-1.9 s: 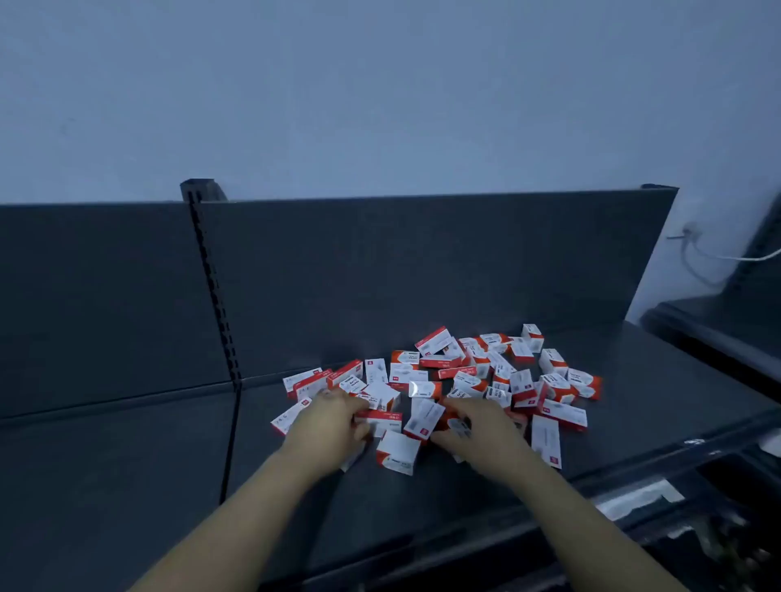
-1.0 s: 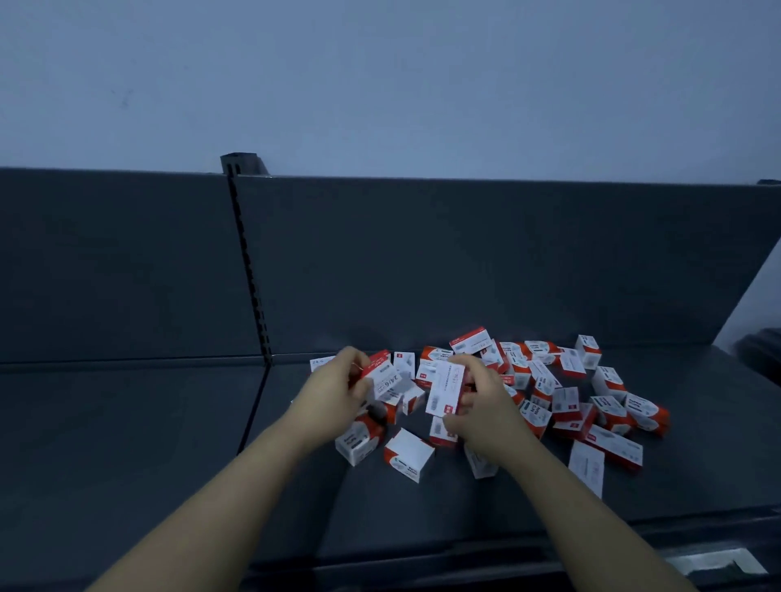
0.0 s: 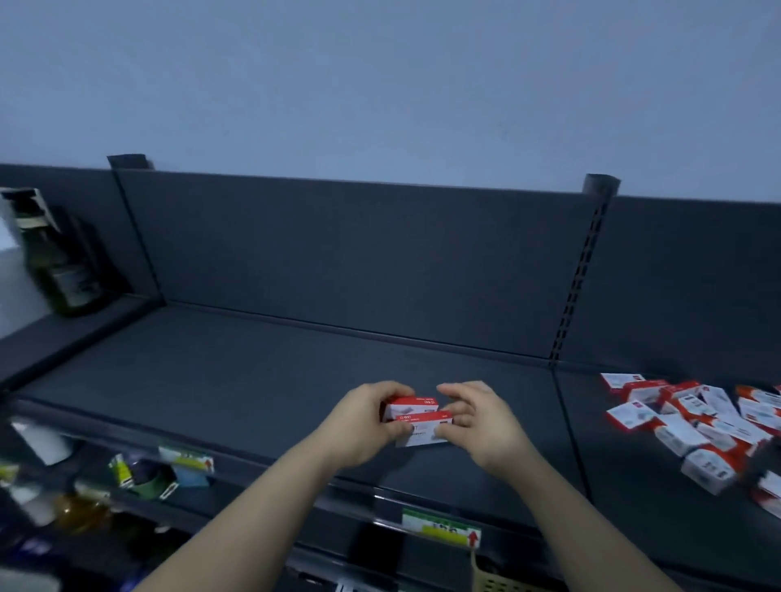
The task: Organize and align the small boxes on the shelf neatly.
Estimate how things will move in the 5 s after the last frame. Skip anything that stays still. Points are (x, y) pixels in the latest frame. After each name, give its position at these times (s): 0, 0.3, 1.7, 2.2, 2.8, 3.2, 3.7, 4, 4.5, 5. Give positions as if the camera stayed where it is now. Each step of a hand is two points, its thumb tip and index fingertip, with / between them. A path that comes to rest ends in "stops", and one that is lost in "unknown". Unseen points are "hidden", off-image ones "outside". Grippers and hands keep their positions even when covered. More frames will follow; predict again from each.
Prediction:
flat red and white staple box: (411, 406) (341, 395) hidden (235, 356) stops
flat red and white staple box: (423, 428) (348, 413) (253, 367) stops
flat red and white staple box: (632, 415) (632, 415) (632, 415) (632, 415) (632, 415) (632, 415) (639, 412) (632, 411) (586, 387) (405, 405)
flat red and white staple box: (680, 391) (680, 391) (680, 391) (680, 391) (680, 391) (680, 391) (680, 391) (679, 393) (657, 371) (473, 395)
left hand: (414, 424)/(416, 394) (337, 413)/(341, 387) (254, 336)/(263, 328) (360, 361)/(368, 350) (595, 434)/(591, 424) (635, 412)/(624, 407) (633, 417)/(630, 409) (624, 417)/(637, 398) (572, 395)/(581, 370) (390, 418)/(401, 385)
right hand: (435, 427)/(435, 389) (361, 413)/(356, 389) (298, 354)/(311, 337) (434, 392)/(452, 370) (742, 511)/(745, 481) (773, 449)/(767, 428) (725, 395)/(701, 374) (707, 391)/(679, 377) (681, 367)/(662, 359) (501, 394)/(475, 375)

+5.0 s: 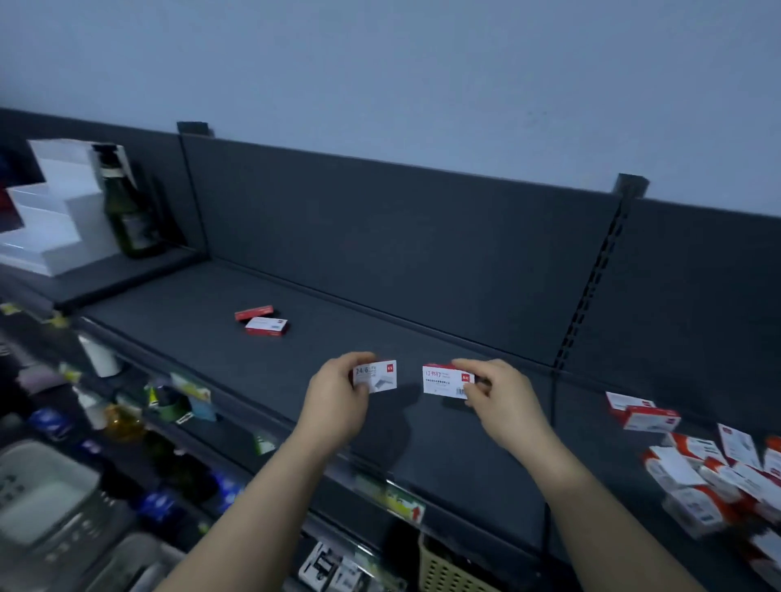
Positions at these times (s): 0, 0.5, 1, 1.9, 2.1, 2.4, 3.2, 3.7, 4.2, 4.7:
flat red and white staple box: (376, 376) (214, 352) (226, 336) stops
flat red and white staple box: (448, 381) (293, 357) (265, 338) (252, 335) stops
flat red and white staple box: (630, 402) (630, 402) (630, 402) (630, 402) (630, 402) (630, 402) (630, 402) (630, 402) (634, 406) (597, 390)
flat red and white staple box: (650, 420) (650, 420) (650, 420) (650, 420) (650, 420) (650, 420) (650, 420) (640, 419) (713, 421) (663, 403)
left hand: (357, 383)/(375, 356) (199, 362)/(198, 336) (213, 337)/(208, 327) (245, 318)/(256, 307) (281, 329)/(294, 311) (368, 355)/(383, 333) (575, 404)/(572, 391) (582, 385)/(586, 368) (625, 407)/(617, 399) (580, 397)/(586, 374)
right hand: (471, 383)/(451, 361) (303, 369)/(296, 345) (271, 346)/(274, 336) (296, 330)/(318, 316) (332, 351)/(359, 337) (435, 404)/(468, 388) (692, 455)/(703, 434) (658, 417)/(652, 400) (730, 420)/(726, 411) (681, 399)/(661, 387)

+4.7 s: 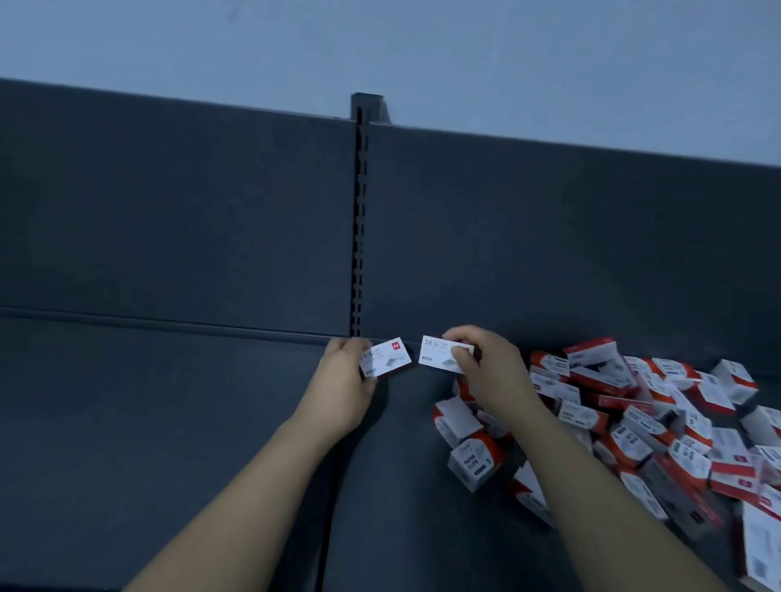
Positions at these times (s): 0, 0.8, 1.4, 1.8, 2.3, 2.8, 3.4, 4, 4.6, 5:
flat red and white staple box: (386, 358) outside outside outside outside outside outside stops
flat red and white staple box: (445, 354) (25, 388) outside outside outside outside stops
left hand: (368, 371)/(373, 343) outside outside outside outside outside outside/(37, 389) (347, 497)/(357, 468) (488, 485)/(476, 440) (459, 471)/(456, 439)
right hand: (458, 347)/(441, 339) (12, 420)/(9, 391) outside outside outside outside (95, 494)/(144, 452) outside/(481, 558) (549, 526)/(558, 482) (521, 497)/(534, 467)

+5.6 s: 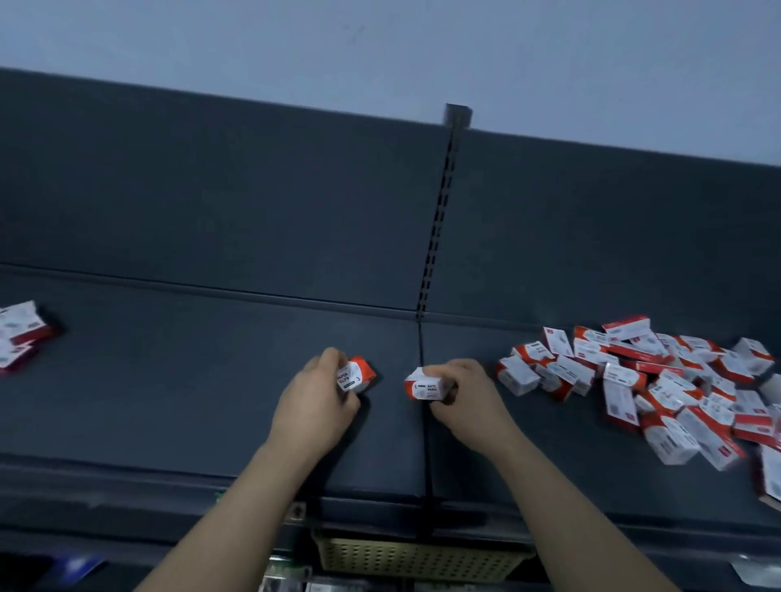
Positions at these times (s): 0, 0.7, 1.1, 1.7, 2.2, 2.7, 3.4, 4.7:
orange and white paper clip box: (355, 375) (257, 343) (247, 342) stops
orange and white paper clip box: (426, 385) (300, 349) stops
orange and white paper clip box: (516, 375) (516, 375) (516, 375) (513, 375) (495, 371) (372, 363) (258, 371) (248, 367)
orange and white paper clip box: (558, 380) (558, 380) (558, 380) (558, 380) (547, 372) (429, 360) (300, 367) (298, 367)
left hand: (351, 386)/(343, 365) (242, 346)/(242, 336) (311, 326)/(307, 311) (511, 379)/(498, 345) (511, 381)/(499, 342) (383, 374)/(360, 325) (262, 375)/(246, 343) (545, 358)/(522, 344)
right hand: (441, 404)/(420, 379) (312, 345)/(315, 346) (371, 355)/(379, 333) (570, 385)/(576, 357) (551, 376)/(556, 354) (439, 360)/(428, 348) (298, 382)/(304, 363) (565, 371)/(568, 353)

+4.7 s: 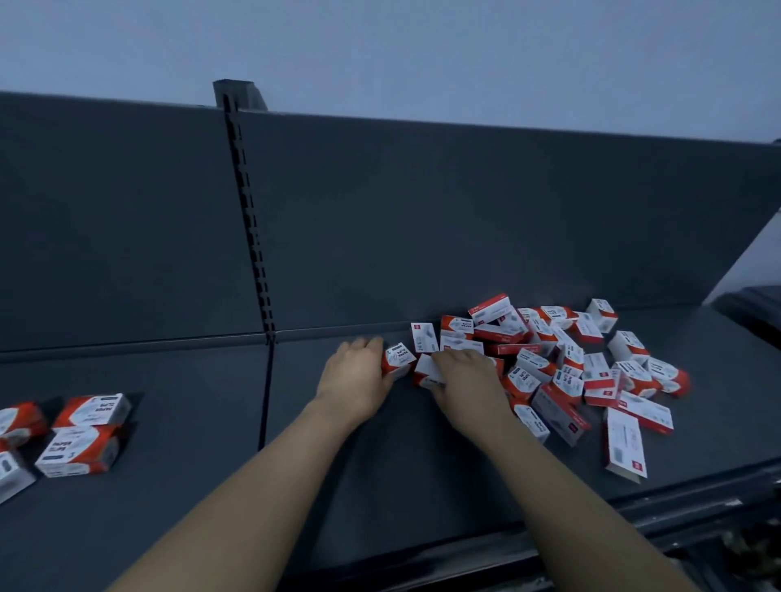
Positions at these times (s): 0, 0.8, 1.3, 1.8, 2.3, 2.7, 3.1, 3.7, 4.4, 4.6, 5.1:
orange and white paper clip box: (398, 359) (218, 397) (0, 507) outside outside stops
orange and white paper clip box: (428, 371) (304, 373) (121, 461) (93, 483) stops
orange and white paper clip box: (628, 348) (628, 348) (628, 348) (628, 348) (628, 348) (628, 348) (628, 348) (628, 348) (632, 345) (633, 320) (514, 330)
orange and white paper clip box: (666, 376) (666, 376) (666, 376) (666, 376) (666, 376) (666, 376) (666, 376) (666, 376) (665, 371) (675, 343) (552, 327)
left hand: (403, 366)/(382, 351) (210, 415)/(198, 374) outside outside (115, 458)/(114, 409) (382, 431)/(377, 379) (565, 402)/(548, 366) (618, 355)/(608, 326) (624, 346)/(631, 337) (634, 328)/(626, 314) (516, 347)/(498, 346)
right hand: (426, 374)/(431, 352) (301, 376)/(293, 354) (107, 486)/(130, 468) (98, 465)/(121, 472) (238, 447)/(263, 410) (485, 455)/(492, 433) (649, 432)/(642, 408) (668, 381)/(663, 380) (666, 372)/(664, 355) (668, 349)/(672, 331) (549, 343)/(545, 315)

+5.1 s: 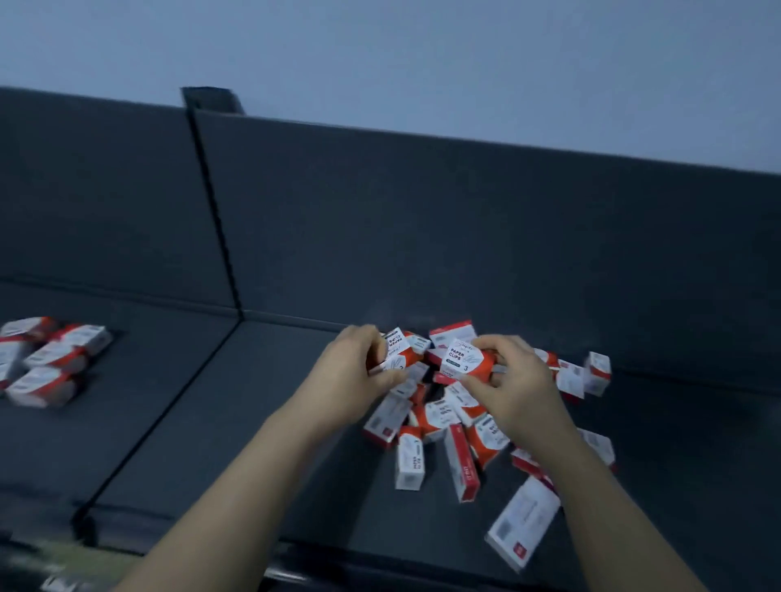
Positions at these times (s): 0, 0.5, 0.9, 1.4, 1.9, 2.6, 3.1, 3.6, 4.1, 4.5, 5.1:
orange and white paper clip box: (395, 350) (48, 419) outside outside (37, 291) outside outside hidden hidden hidden hidden
orange and white paper clip box: (467, 361) (195, 378) (17, 386) (64, 309) (92, 299) (80, 308) (80, 308) hidden hidden hidden hidden
left hand: (407, 371)/(375, 362) (73, 424)/(26, 445) outside outside (48, 298)/(53, 282) (28, 280)/(52, 264) (112, 330)/(139, 314) (313, 421)/(339, 404) (504, 409)/(513, 391) (544, 356)/(536, 350) (548, 370)/(535, 357)
right hand: (460, 379)/(466, 347) (199, 397)/(187, 368) (21, 401)/(18, 368) (72, 320)/(72, 296) (98, 310)/(103, 294) (83, 305)/(111, 284) (160, 376)/(199, 351) (395, 516)/(413, 492) (595, 503)/(600, 486) (627, 410)/(649, 385) (591, 377)/(600, 349)

